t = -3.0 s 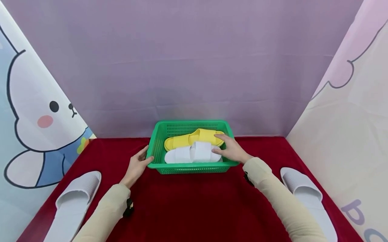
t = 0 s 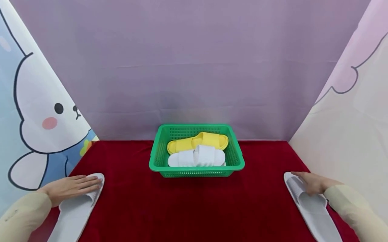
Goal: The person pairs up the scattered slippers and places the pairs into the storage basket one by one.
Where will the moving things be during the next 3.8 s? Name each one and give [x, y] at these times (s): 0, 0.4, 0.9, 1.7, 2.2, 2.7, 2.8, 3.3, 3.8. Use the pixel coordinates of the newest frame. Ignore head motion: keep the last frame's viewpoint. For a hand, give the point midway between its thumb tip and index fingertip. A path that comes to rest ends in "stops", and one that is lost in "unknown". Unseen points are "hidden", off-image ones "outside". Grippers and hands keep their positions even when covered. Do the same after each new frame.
pale lavender ribbed slipper: [76, 207] [79, 206] [87, 201] [116, 175] [123, 166] [128, 158] [129, 156] [137, 149] [147, 152]
pale lavender ribbed slipper: [312, 206] [312, 207] [316, 209] [291, 186] [279, 171] [276, 161] [277, 159] [276, 155] [277, 151]
left hand: [80, 197] [82, 198] [82, 188] [93, 174] [99, 171] [102, 162] [104, 161] [112, 154] [122, 153]
right hand: [298, 183] [301, 183] [301, 181] [297, 166] [293, 156] [293, 152] [294, 150] [296, 146] [292, 140]

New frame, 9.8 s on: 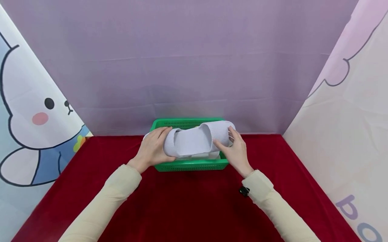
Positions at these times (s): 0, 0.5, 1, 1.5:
pale lavender ribbed slipper: [205, 138] [203, 142] [202, 147] [200, 146]
right hand: [221, 133] [220, 145] [219, 148] [216, 148]

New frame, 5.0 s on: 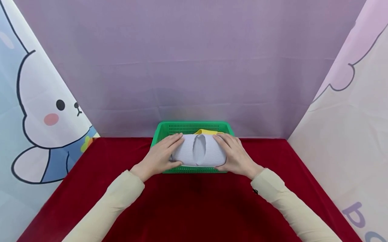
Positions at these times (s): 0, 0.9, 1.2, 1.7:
pale lavender ribbed slipper: [192, 150] [200, 143] [202, 137] [197, 126]
pale lavender ribbed slipper: [205, 151] [213, 147] [214, 140] [207, 129]
left hand: [181, 152] [151, 152] stops
right hand: [213, 153] [225, 148] [226, 141] [217, 128]

